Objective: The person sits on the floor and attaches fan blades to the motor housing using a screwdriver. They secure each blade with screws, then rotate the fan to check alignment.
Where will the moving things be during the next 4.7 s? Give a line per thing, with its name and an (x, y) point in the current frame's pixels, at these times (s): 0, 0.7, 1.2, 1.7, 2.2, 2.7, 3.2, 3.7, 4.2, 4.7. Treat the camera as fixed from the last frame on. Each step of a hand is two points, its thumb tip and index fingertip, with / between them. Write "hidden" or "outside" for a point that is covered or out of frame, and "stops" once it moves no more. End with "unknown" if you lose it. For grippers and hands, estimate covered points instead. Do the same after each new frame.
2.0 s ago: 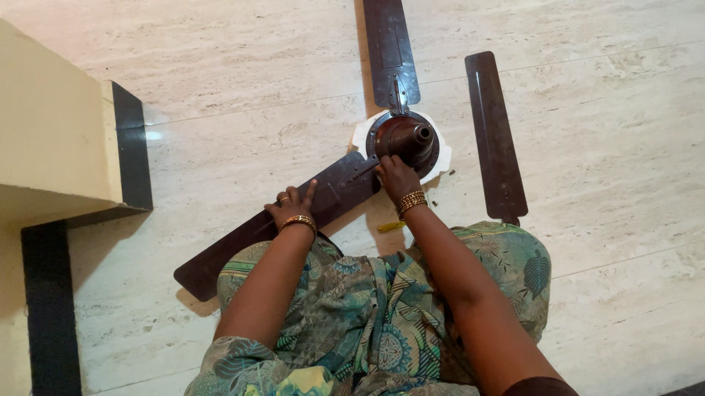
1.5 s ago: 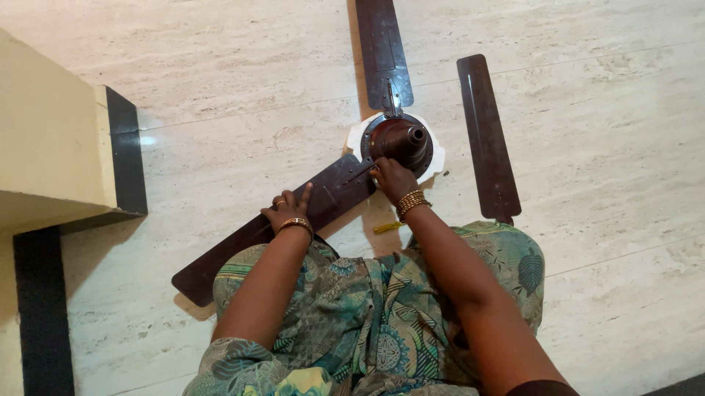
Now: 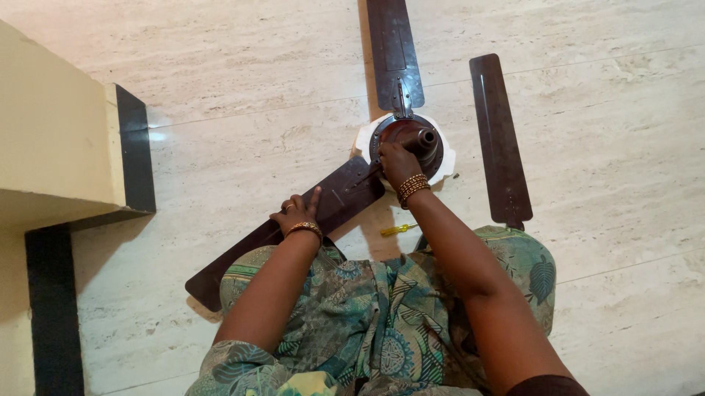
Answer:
yellow-handled screwdriver: (397, 230) (397, 230) (397, 230) (397, 230) (397, 230) (397, 230) (397, 230) (397, 230) (397, 230) (399, 212)
right hand: (382, 156)/(381, 153) (381, 159)/(381, 159) (378, 160)/(381, 159) (375, 162)/(381, 159) (376, 160)/(381, 157) (380, 158)/(381, 154) (379, 156)/(380, 157) (380, 157)/(380, 151) (386, 176)/(393, 171) (392, 234)/(389, 226)

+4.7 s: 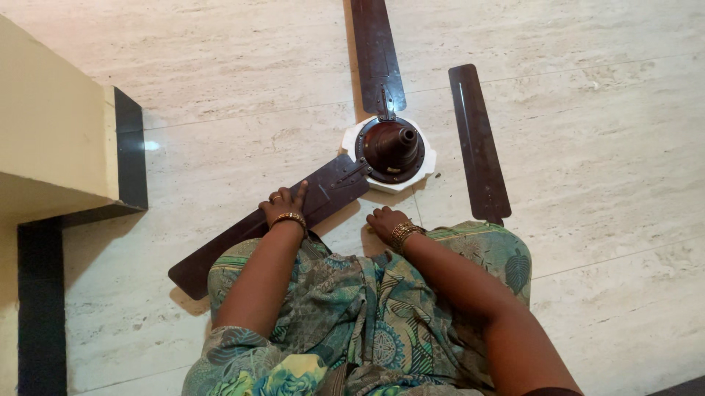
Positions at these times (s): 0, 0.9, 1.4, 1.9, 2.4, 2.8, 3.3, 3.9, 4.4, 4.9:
yellow-handled screwdriver: (382, 206) (384, 163) (378, 165) stops
left hand: (307, 240)/(302, 179) (316, 233)/(299, 176) (317, 223)/(298, 177) (323, 207)/(298, 188) (336, 194)/(309, 183) stops
right hand: (376, 229)/(373, 222) (387, 169)/(389, 157) (380, 170)/(382, 158) (378, 165)/(371, 147) (368, 170)/(379, 162) (368, 163)/(370, 155) (369, 164)/(382, 162) (382, 172)/(377, 167) (377, 168)/(378, 160) (371, 162)/(374, 156)

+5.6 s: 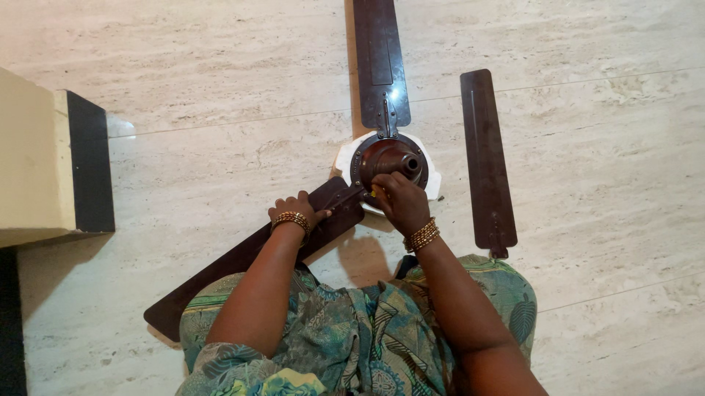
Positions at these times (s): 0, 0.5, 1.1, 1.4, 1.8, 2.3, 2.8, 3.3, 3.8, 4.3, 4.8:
left hand: (332, 216)/(303, 204) (331, 215)/(303, 203) (333, 216)/(304, 203) (332, 216)/(304, 203) (333, 216)/(304, 202) (334, 191)/(322, 169) (350, 177)/(353, 166) (359, 189)/(366, 173) (362, 188)/(367, 172) (360, 190)/(368, 178) (366, 197)/(368, 183)
right hand: (373, 189)/(376, 183) (374, 196)/(389, 193) (381, 193)/(377, 182) (378, 189)/(387, 183) (386, 191)/(385, 177) (382, 191)/(383, 177) (383, 194)/(380, 180) (373, 190)/(379, 177) (375, 190)/(372, 174) (372, 191)/(372, 177) (364, 195)/(375, 184)

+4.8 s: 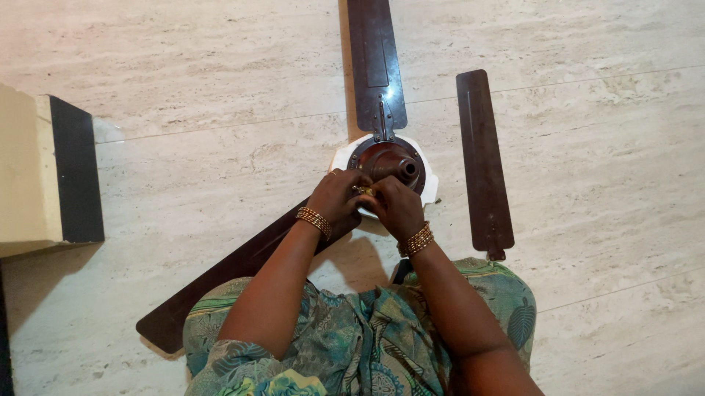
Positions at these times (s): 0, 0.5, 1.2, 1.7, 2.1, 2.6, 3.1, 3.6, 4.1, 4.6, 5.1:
yellow-handled screwdriver: (365, 191) (365, 192) (365, 191) (363, 190) (355, 188) (352, 177) (352, 179) (353, 181) (353, 183) (356, 187) (359, 191)
left hand: (362, 199)/(364, 185) (363, 193)/(367, 181) (359, 195)/(365, 184) (356, 192)/(362, 178) (349, 197)/(359, 181) (351, 187)/(352, 173) (359, 186)/(348, 174) (361, 187)/(350, 171) (361, 188)/(351, 173) (356, 190)/(357, 176) (350, 192)/(356, 177)
right hand: (361, 197)/(372, 186) (362, 202)/(372, 186) (365, 197)/(377, 191) (368, 194)/(368, 180) (360, 202)/(356, 179) (371, 193)/(366, 171) (367, 194)/(363, 171) (367, 194)/(362, 170) (367, 194)/(363, 171) (364, 198)/(353, 180) (364, 196)/(363, 176)

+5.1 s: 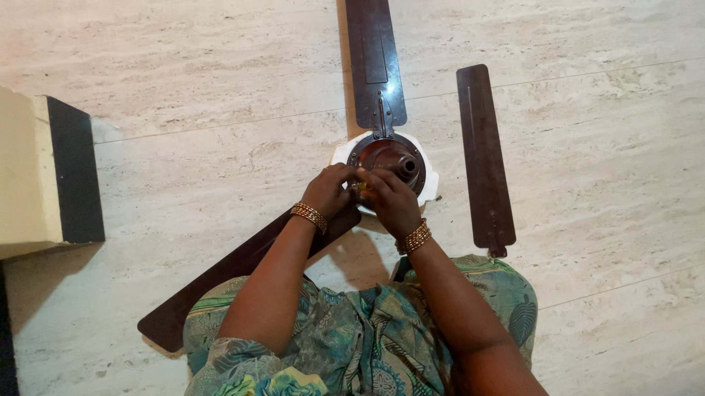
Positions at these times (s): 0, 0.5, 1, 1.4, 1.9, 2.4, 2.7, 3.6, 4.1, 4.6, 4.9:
left hand: (351, 190)/(357, 175) (348, 190)/(356, 172) (350, 189)/(356, 176) (349, 191)/(359, 175) (353, 192)/(360, 178) (352, 193)/(359, 179) (353, 193)/(358, 179) (353, 193)/(359, 179) (360, 200)/(364, 187) (358, 198)/(365, 184) (364, 204)/(365, 191)
right hand: (365, 194)/(364, 174) (359, 193)/(357, 173) (361, 194)/(358, 174) (364, 190)/(361, 175) (379, 190)/(379, 175) (376, 196)/(378, 181) (374, 196)/(380, 183) (369, 196)/(383, 191) (365, 203)/(372, 182) (368, 204)/(369, 182) (358, 203)/(377, 193)

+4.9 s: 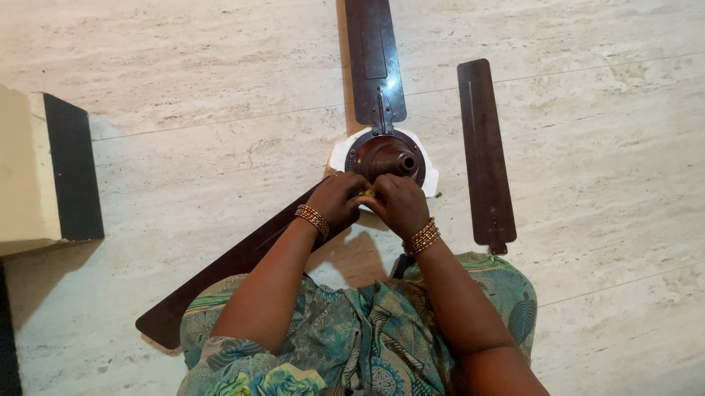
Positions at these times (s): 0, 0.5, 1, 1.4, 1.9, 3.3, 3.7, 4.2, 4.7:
dark brown fan blade: (248, 262) (248, 262) (248, 262) (248, 262) (248, 262) (253, 266) (252, 265) (251, 263) (244, 241)
left hand: (364, 201)/(365, 189) (361, 197)/(365, 185) (360, 198)/(365, 186) (360, 199)/(362, 186) (360, 199)/(362, 187) (355, 224)/(332, 172) (356, 244)/(351, 179) (355, 237)/(349, 176) (347, 235)/(351, 173)
right hand: (357, 201)/(377, 191) (362, 200)/(372, 186) (358, 199)/(373, 190) (357, 198)/(368, 187) (368, 199)/(360, 185) (426, 172)/(433, 161) (426, 171)/(432, 162) (427, 171)/(434, 170) (427, 177)/(437, 179)

